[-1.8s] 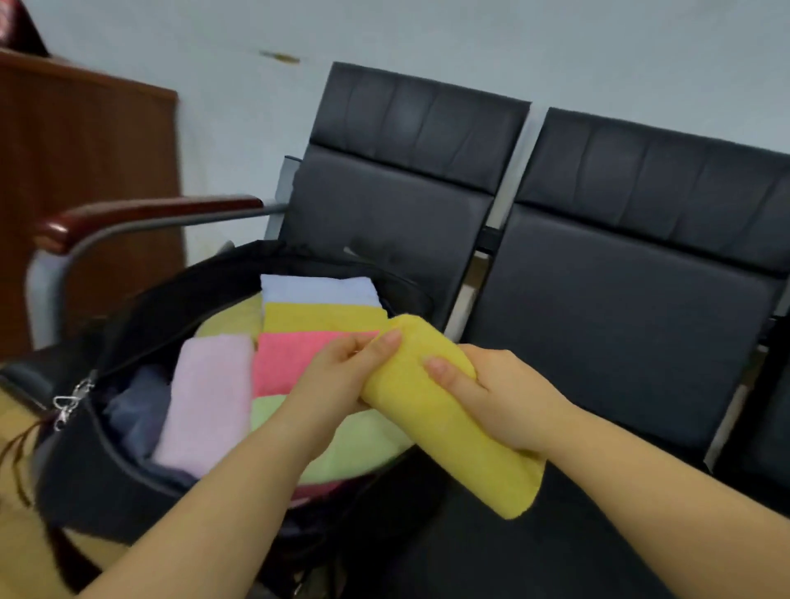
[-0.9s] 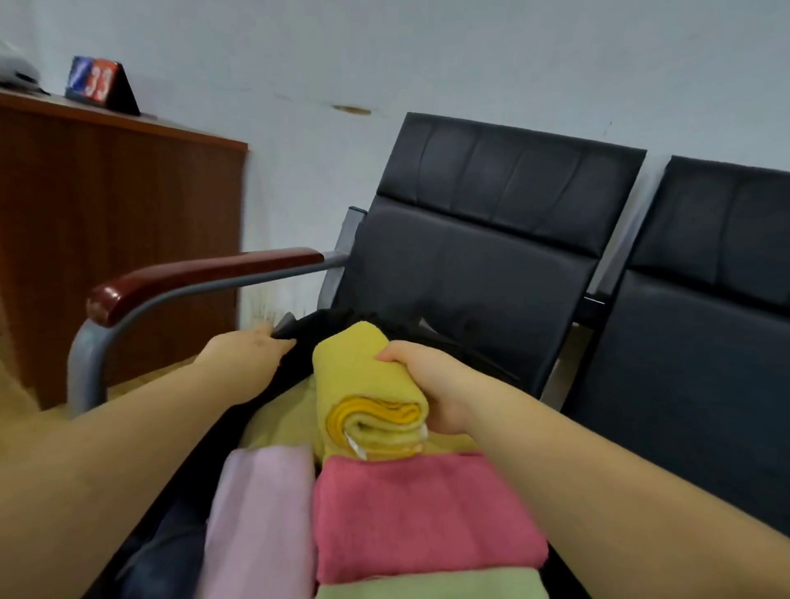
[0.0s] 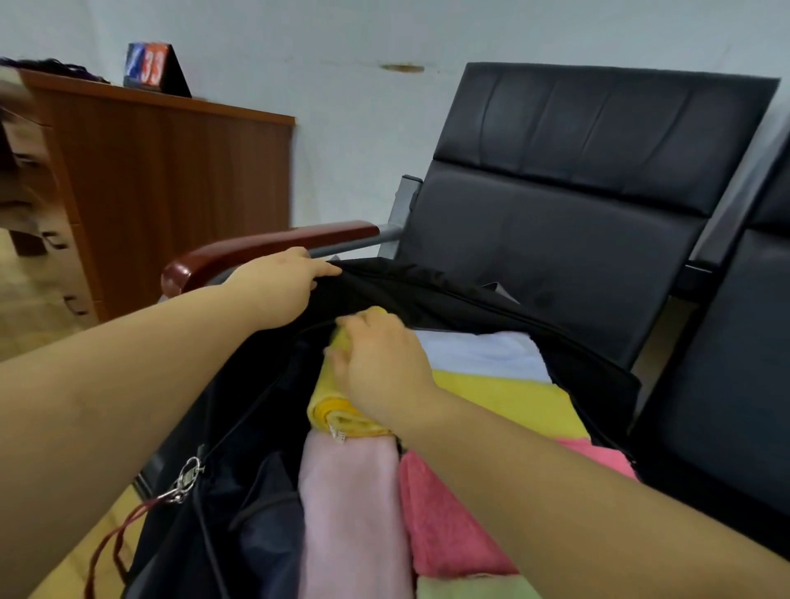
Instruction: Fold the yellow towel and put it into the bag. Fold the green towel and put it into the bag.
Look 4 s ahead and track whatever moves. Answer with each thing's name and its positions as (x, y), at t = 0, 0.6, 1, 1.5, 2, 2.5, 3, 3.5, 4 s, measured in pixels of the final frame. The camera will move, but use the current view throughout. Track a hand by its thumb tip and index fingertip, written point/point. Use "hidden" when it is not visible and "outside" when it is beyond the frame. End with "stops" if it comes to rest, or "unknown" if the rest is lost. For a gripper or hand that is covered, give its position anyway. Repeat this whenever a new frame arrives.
yellow towel: (338, 389) (364, 375) (367, 366) stops
left hand: (314, 275)/(340, 259) (357, 355)/(371, 316) (748, 523)/(696, 455) unknown
right hand: (332, 341)/(343, 312) (381, 403)/(392, 361) outside/(717, 494) unknown

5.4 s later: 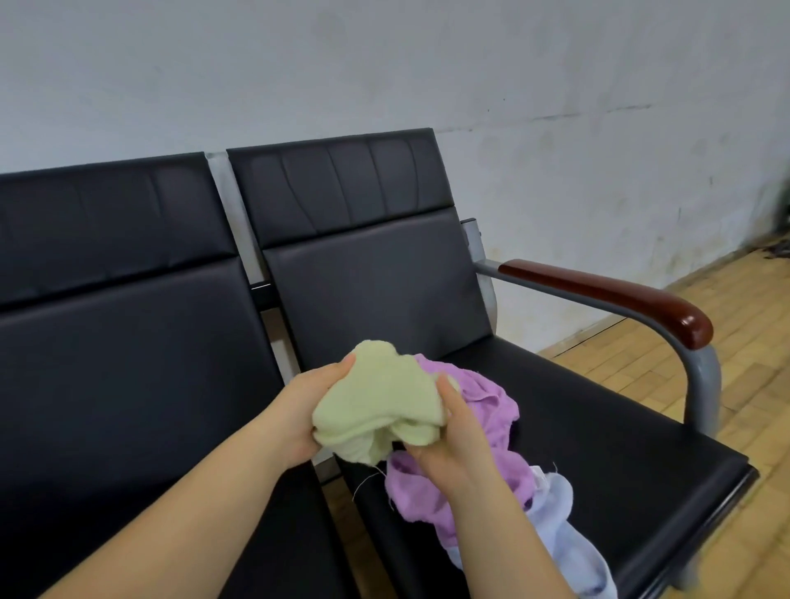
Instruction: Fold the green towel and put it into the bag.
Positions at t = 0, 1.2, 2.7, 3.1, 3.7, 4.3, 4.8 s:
light green striped towel: (379, 401) outside outside outside outside outside outside
left hand: (357, 360)/(372, 375) outside outside outside outside outside outside
right hand: (432, 375)/(401, 376) outside outside outside outside outside/(266, 575) (218, 576)/(250, 511)

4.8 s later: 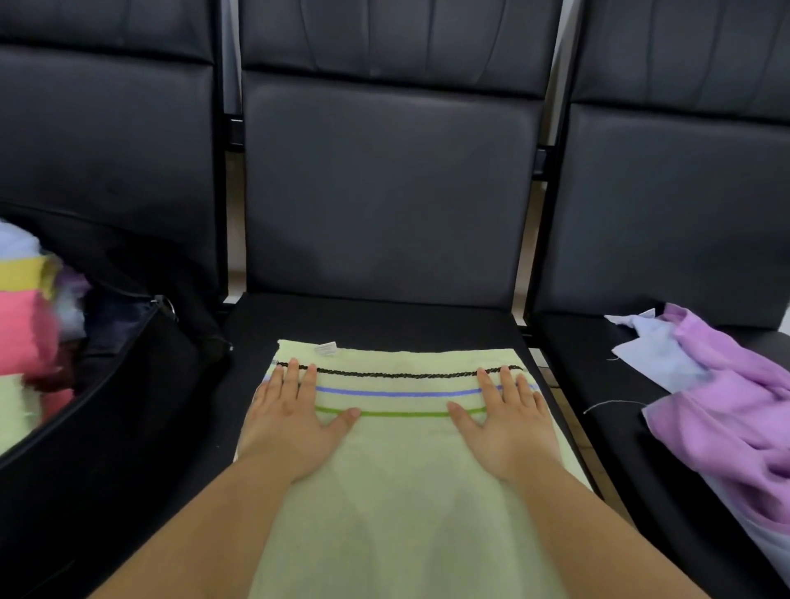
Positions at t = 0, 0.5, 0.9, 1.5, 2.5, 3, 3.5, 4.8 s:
light green striped towel: (405, 482) (397, 430) (398, 435) (404, 498) outside outside outside (407, 453)
left hand: (354, 399)/(308, 352) (351, 336)/(323, 317) (341, 341)/(324, 356) (256, 449)/(239, 426) (211, 537)/(233, 501) (180, 563)/(152, 567) outside (337, 480)/(306, 404)
right hand: (454, 397)/(482, 361) (444, 340)/(469, 317) (447, 351)/(461, 327) (508, 462)/(526, 406) (655, 573)/(588, 533) (672, 546)/(686, 559) outside (469, 467)/(503, 399)

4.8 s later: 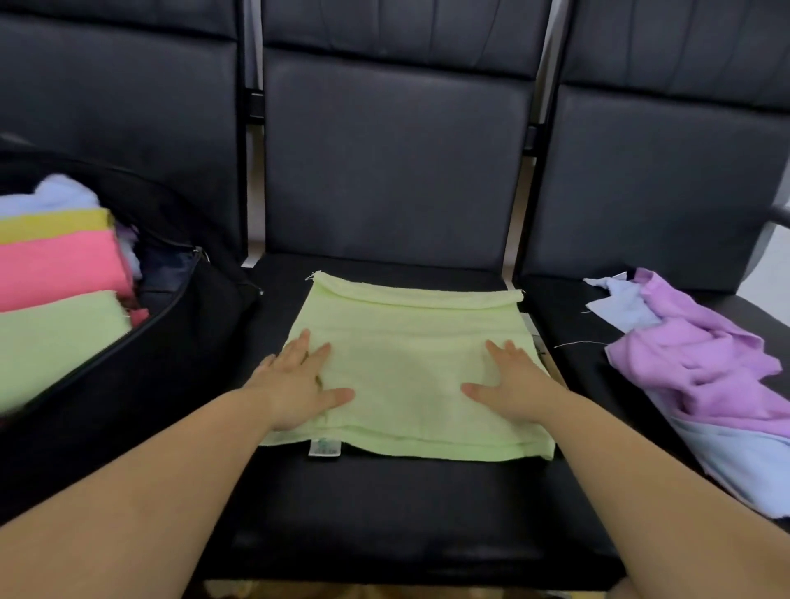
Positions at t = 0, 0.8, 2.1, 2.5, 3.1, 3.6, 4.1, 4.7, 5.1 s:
light green striped towel: (410, 373) (415, 372) (415, 384) (416, 387) (416, 387) (433, 341) (410, 432) (408, 377) (411, 408)
left hand: (354, 388)/(326, 335) (275, 405)/(265, 414) (260, 424)/(254, 441) (268, 421)/(263, 442) (250, 422)/(255, 416) outside (225, 277)/(229, 266) (247, 269)/(261, 259) (259, 412)/(262, 419)
right hand: (460, 383)/(489, 335) (540, 422)/(555, 425) (573, 449)/(567, 443) (559, 457)/(573, 461) (579, 446)/(569, 439) outside (585, 298)/(591, 289) (565, 293)/(559, 281) (574, 422)/(568, 420)

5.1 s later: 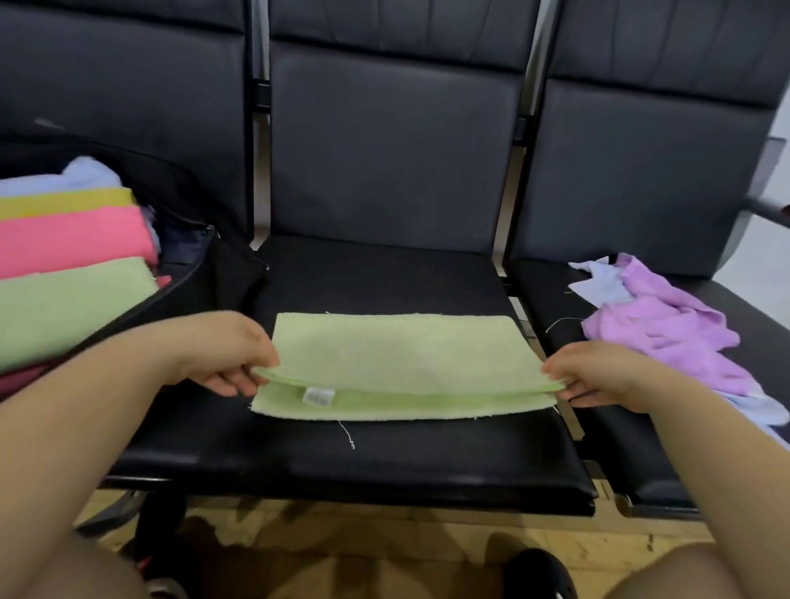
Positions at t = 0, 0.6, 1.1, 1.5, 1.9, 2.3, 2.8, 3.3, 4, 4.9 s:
light green striped towel: (402, 364) (386, 369) (384, 369) (387, 366) (394, 366) (384, 367) (371, 367) (344, 392) (423, 387) (421, 383)
left hand: (270, 364)/(273, 370) (325, 354)/(333, 333) (334, 351)/(318, 311) (297, 373)/(295, 361) (252, 419)/(258, 397) (255, 409)/(267, 379) (266, 381)/(253, 391) (243, 391)/(249, 373) (394, 326)/(379, 322) (374, 432)/(387, 397)
right hand: (545, 379)/(541, 378) (389, 353)/(388, 333) (420, 334)/(448, 308) (467, 336)/(477, 320) (271, 406)/(278, 394) (244, 417)/(266, 390) (241, 410)/(280, 398) (333, 363)/(351, 365) (509, 369)/(524, 380) (451, 442)/(447, 383)

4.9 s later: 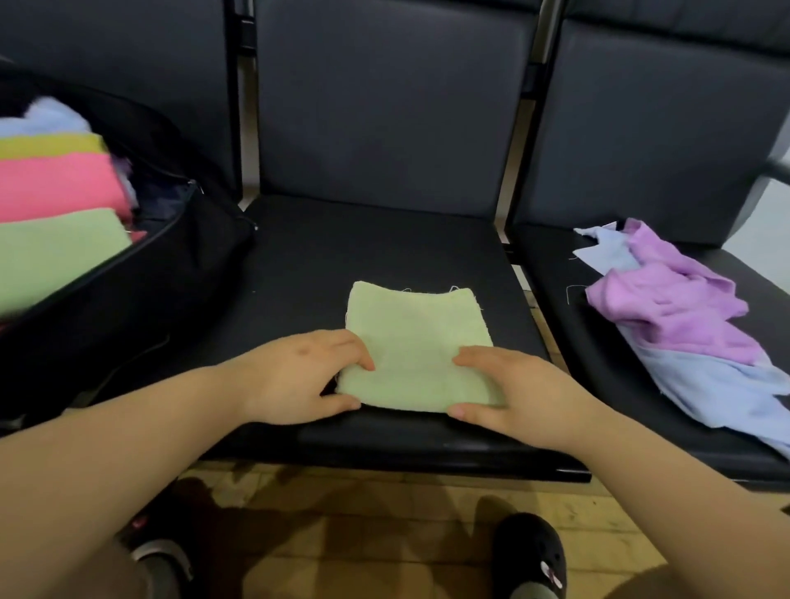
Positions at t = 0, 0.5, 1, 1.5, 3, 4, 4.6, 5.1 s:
light green striped towel: (416, 348) (411, 313) (412, 318) (414, 333) outside outside outside hidden
left hand: (366, 397)/(380, 362) (363, 289)/(353, 308) (368, 275)/(338, 289) (378, 269)/(352, 282) outside outside outside (427, 281)/(417, 243)
right hand: (446, 408)/(443, 349) (459, 343)/(459, 334) (459, 308)/(470, 308) (455, 323)/(470, 324) outside outside outside/(27, 216) (460, 311)/(479, 260)

